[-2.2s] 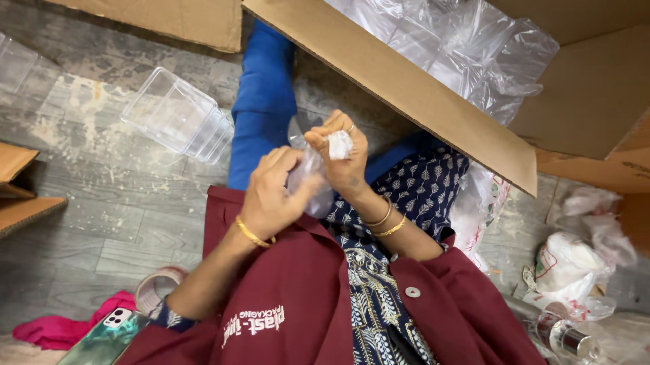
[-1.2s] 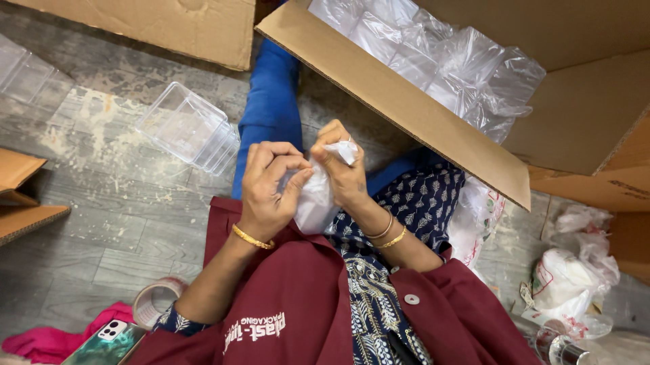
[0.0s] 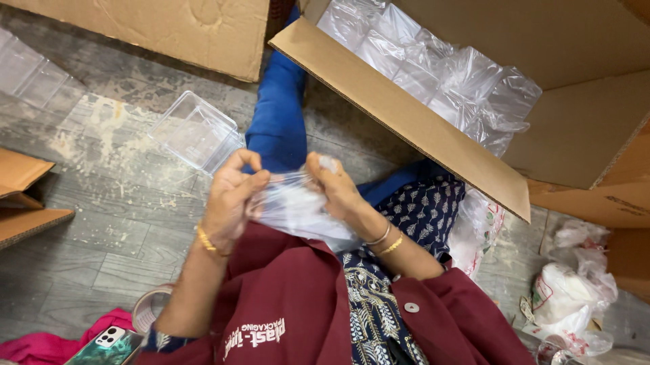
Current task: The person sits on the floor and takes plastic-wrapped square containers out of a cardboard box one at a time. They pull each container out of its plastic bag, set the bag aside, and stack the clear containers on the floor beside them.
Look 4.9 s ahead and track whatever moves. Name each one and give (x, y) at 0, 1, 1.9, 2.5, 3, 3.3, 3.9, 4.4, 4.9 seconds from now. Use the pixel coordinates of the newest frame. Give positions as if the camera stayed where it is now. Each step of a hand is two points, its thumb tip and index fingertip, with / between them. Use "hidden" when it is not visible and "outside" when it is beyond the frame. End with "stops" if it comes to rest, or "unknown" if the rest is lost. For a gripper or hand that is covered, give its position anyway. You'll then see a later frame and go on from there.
bunch of clear plastic bags: (327, 213) (288, 157) (321, 202) (333, 211) (330, 194) (328, 185) (302, 200) (295, 195) (326, 190)
clear square container: (216, 147) (213, 144) (263, 165) (288, 193) (318, 211) (253, 119) (417, 42) (439, 48) (443, 37)
clear plastic bag: (289, 203) (229, 159) (270, 164) (290, 191) (318, 202) (254, 114) (415, 41) (438, 46) (443, 34)
left hand: (264, 175)/(257, 168) (173, 153)/(171, 155) (232, 158)/(232, 162) (240, 172)/(253, 164) (298, 205)/(308, 181) (220, 132)/(212, 88) (420, 30)/outside (440, 56)/(448, 12) (336, 131)/(334, 110)
right hand: (308, 154)/(315, 171) (232, 117)/(223, 116) (289, 155)/(283, 145) (307, 161)/(299, 158) (344, 141)/(341, 147) (337, 148)/(338, 149) (307, 163)/(307, 157) (303, 176)/(307, 166) (325, 156)/(328, 156)

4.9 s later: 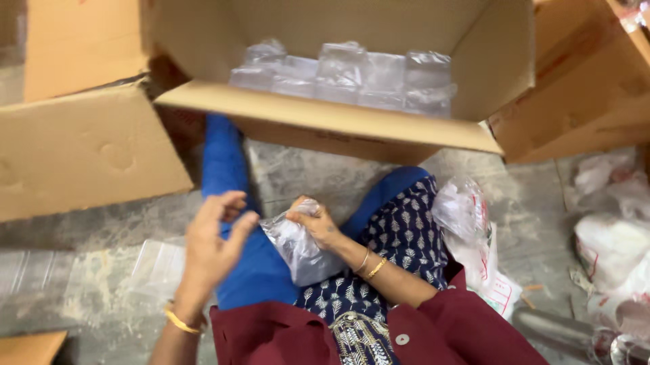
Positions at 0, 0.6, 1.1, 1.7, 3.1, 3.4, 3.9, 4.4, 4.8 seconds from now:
bunch of clear plastic bags: (303, 246) (266, 279) (252, 289) (266, 288) (278, 281) (279, 279) (294, 270) (265, 269) (258, 275)
clear plastic bag: hidden hidden hidden (240, 278) (267, 264) (268, 259) (272, 262) (245, 267) (235, 280)
left hand: (252, 213)/(242, 195) (224, 250)/(226, 252) (207, 267)/(204, 272) (203, 273)/(218, 272) (237, 275)/(242, 269) (254, 269)/(239, 257) (252, 270)/(235, 258) (176, 293)/(179, 268) (203, 279)/(211, 269)
right hand: (288, 215)/(292, 213) (243, 239)/(245, 239) (228, 247)/(232, 241) (223, 241)/(234, 248) (235, 234)/(248, 231) (243, 220)/(250, 218) (250, 212)/(253, 211) (241, 225)/(244, 220) (233, 256)/(234, 242)

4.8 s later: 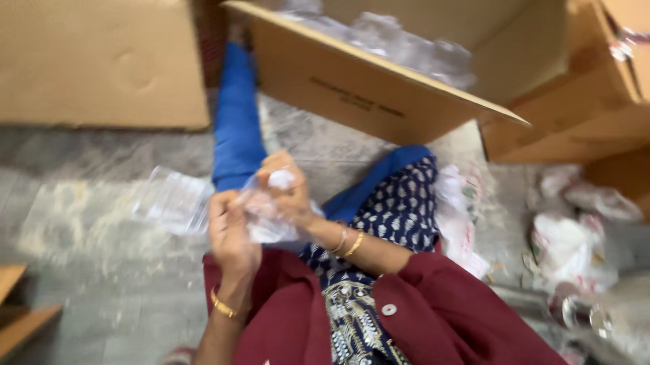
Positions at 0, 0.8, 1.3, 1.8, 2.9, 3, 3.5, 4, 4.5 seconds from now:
bunch of clear plastic bags: (284, 211) (302, 245) (297, 192) (267, 183) (314, 211) (310, 211) (327, 185) (341, 181) (329, 199)
clear square container: (183, 203) (183, 203) (183, 203) (182, 208) (235, 205) (239, 205) (295, 230) outside (337, 20)
clear plastic bag: (264, 211) (229, 254) (207, 222) (178, 205) (236, 206) (239, 207) (292, 227) outside (332, 16)
left hand: (236, 203)/(242, 197) (168, 257)/(162, 248) (161, 247)/(142, 244) (139, 229)/(136, 231) (218, 208)/(208, 206) (221, 207)/(212, 204) (248, 217)/(267, 207) (245, 46)/outside (316, 15)/outside
right hand: (265, 188)/(264, 177) (225, 214)/(245, 219) (221, 194)/(227, 187) (186, 191)/(190, 185) (258, 181)/(263, 183) (256, 183)/(261, 181) (281, 172)/(281, 174) (306, 158)/(310, 158) (298, 182)/(290, 173)

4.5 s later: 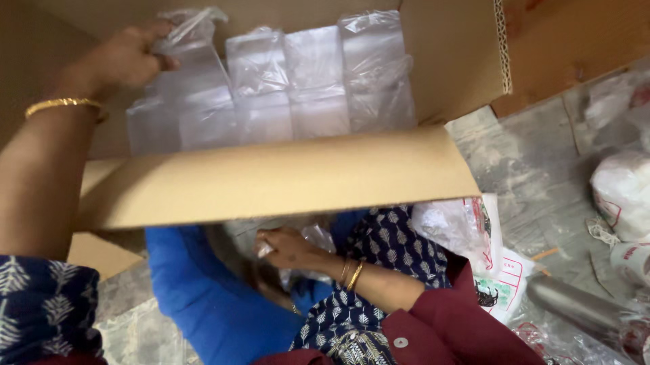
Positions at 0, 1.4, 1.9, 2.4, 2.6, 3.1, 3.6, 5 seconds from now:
bunch of clear plastic bags: (310, 251) (227, 342) outside outside (261, 361) (275, 340) (254, 240) (312, 307)
clear square container: outside outside outside outside outside outside (182, 316) (251, 351)
clear plastic bag: (193, 56) (185, 68) stops
clear plastic bag: hidden hidden hidden outside outside outside (191, 318) (239, 342)
left hand: (175, 66)/(177, 29) (172, 353)/(173, 355) outside outside outside outside (191, 333)/(192, 329) (186, 337)/(200, 322)
right hand: (267, 254)/(256, 245) (225, 295)/(224, 286) (196, 322)/(204, 324) (180, 334)/(191, 336) (186, 325)/(212, 331) (210, 326)/(220, 317) (191, 279)/(196, 277) (229, 254)/(229, 256)

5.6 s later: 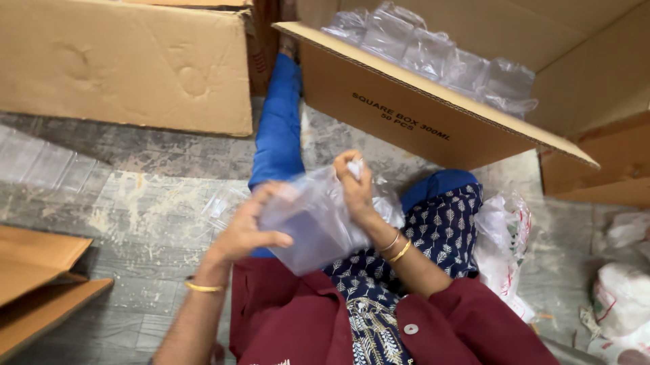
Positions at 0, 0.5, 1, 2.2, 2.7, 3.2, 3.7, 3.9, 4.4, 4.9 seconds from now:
bunch of clear plastic bags: (381, 208) (375, 213) (352, 220) (382, 205) (384, 206) (383, 208) (356, 202) (356, 211) (353, 231) (328, 250)
clear square container: (310, 225) (326, 104) (338, 22) (353, 21) stops
clear square container: (225, 208) (225, 208) (225, 208) (225, 208) (225, 208) (225, 208) (234, 206) (227, 203) (277, 218) (277, 218)
clear plastic bag: (313, 218) (326, 100) (335, 22) (353, 16) stops
right hand: (338, 164)/(337, 169) (337, 175)/(338, 175) (322, 181)/(319, 172) (346, 179)/(347, 180) (349, 180)/(350, 182) (357, 174)/(358, 174) (348, 176)/(348, 167) (345, 180)/(347, 177) (331, 198)/(333, 194) (307, 209)/(310, 212)

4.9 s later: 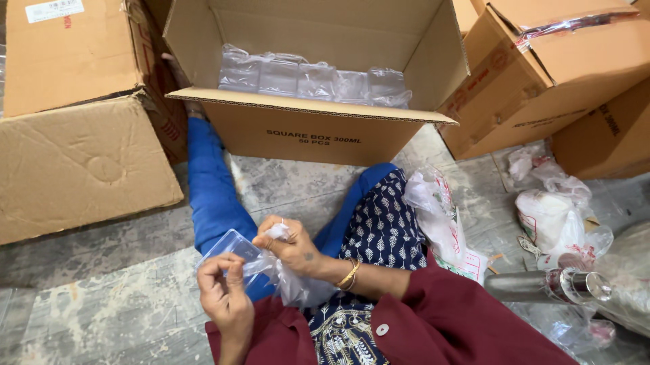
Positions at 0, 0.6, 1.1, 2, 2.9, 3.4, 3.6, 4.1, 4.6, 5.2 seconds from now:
bunch of clear plastic bags: (289, 272) (288, 277) (291, 268) (292, 276) (326, 270) (319, 264) (330, 268) (321, 274) (314, 265) (335, 266)
clear square container: (232, 258) (232, 258) (232, 258) (232, 258) (232, 258) (243, 254) (254, 270) (244, 272) (240, 263) (293, 277)
clear plastic bag: hidden hidden hidden (281, 267) (276, 289) (280, 257) (286, 255) (264, 260) (245, 256) (294, 271)
left hand: (243, 260)/(235, 260) (263, 261)/(250, 256) (258, 244)/(257, 247) (270, 258)/(265, 259) (240, 302)/(226, 305) (231, 274)/(233, 277) (228, 281)/(237, 288) (215, 273)/(220, 274) (215, 268)/(224, 266) (287, 274)/(279, 258)
right hand: (256, 243)/(261, 244) (259, 244)/(262, 242) (278, 223)/(280, 225) (280, 224)/(284, 233) (302, 252)/(307, 249) (280, 232)/(273, 233) (296, 248)/(286, 235) (277, 246)/(268, 241) (263, 238)/(258, 231) (273, 215)/(269, 221)

